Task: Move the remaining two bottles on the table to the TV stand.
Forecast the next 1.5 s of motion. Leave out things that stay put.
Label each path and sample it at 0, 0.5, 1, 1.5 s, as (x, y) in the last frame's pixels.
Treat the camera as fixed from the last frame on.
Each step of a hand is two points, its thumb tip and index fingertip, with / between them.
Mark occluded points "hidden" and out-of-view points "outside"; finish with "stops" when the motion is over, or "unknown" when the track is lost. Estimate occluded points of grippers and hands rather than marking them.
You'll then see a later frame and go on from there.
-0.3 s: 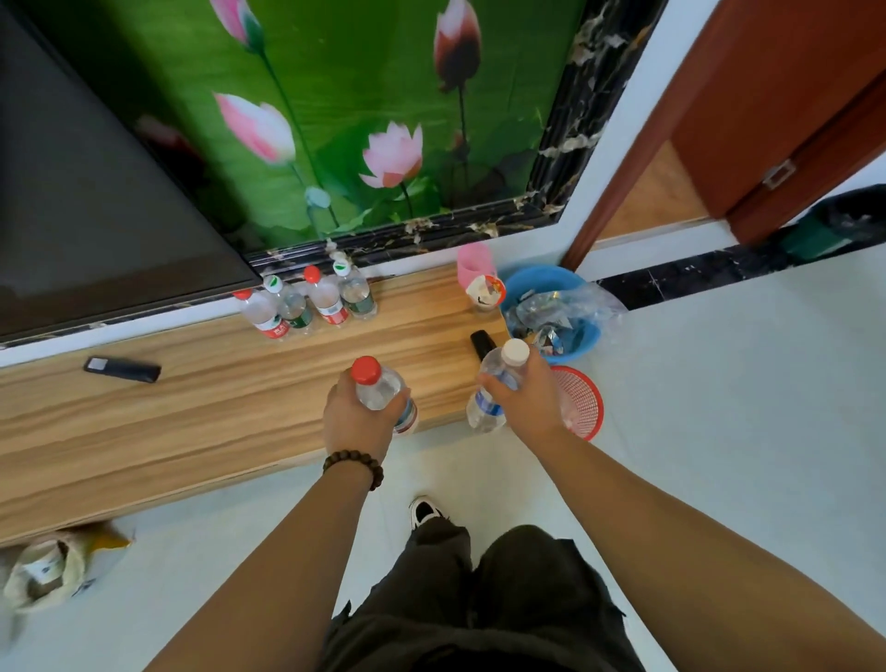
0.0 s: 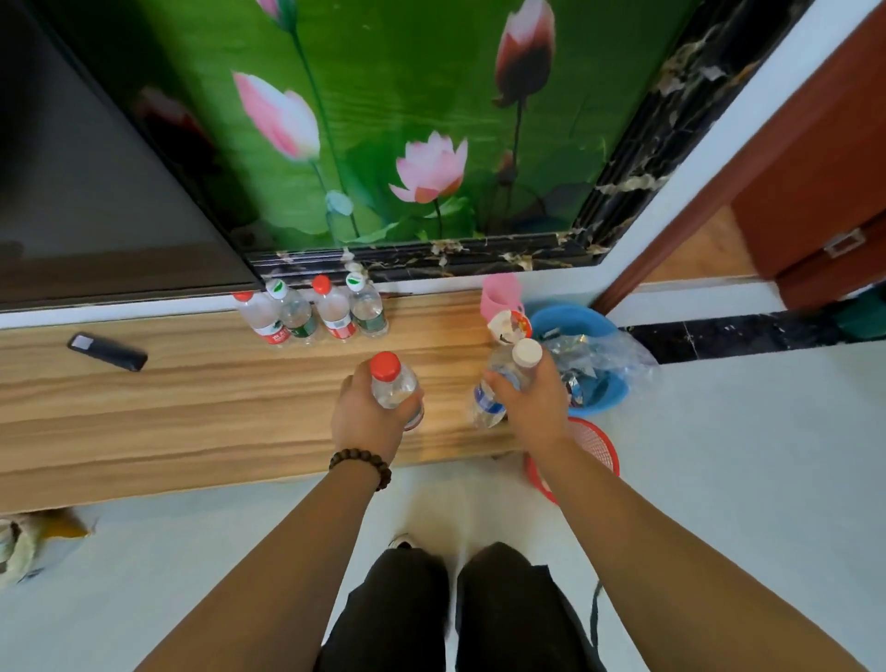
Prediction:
clear water bottle with red cap: (397, 391) (411, 328) (411, 318) (409, 311)
clear bottle with white cap and blue label: (504, 384) (453, 311) (449, 311) (450, 301)
left hand: (421, 387)/(387, 366) (424, 328)/(405, 312) (433, 323)/(393, 297) (423, 342)/(398, 331)
right hand: (486, 373)/(510, 347) (436, 309)/(453, 284) (432, 309)/(454, 283) (432, 335)/(452, 311)

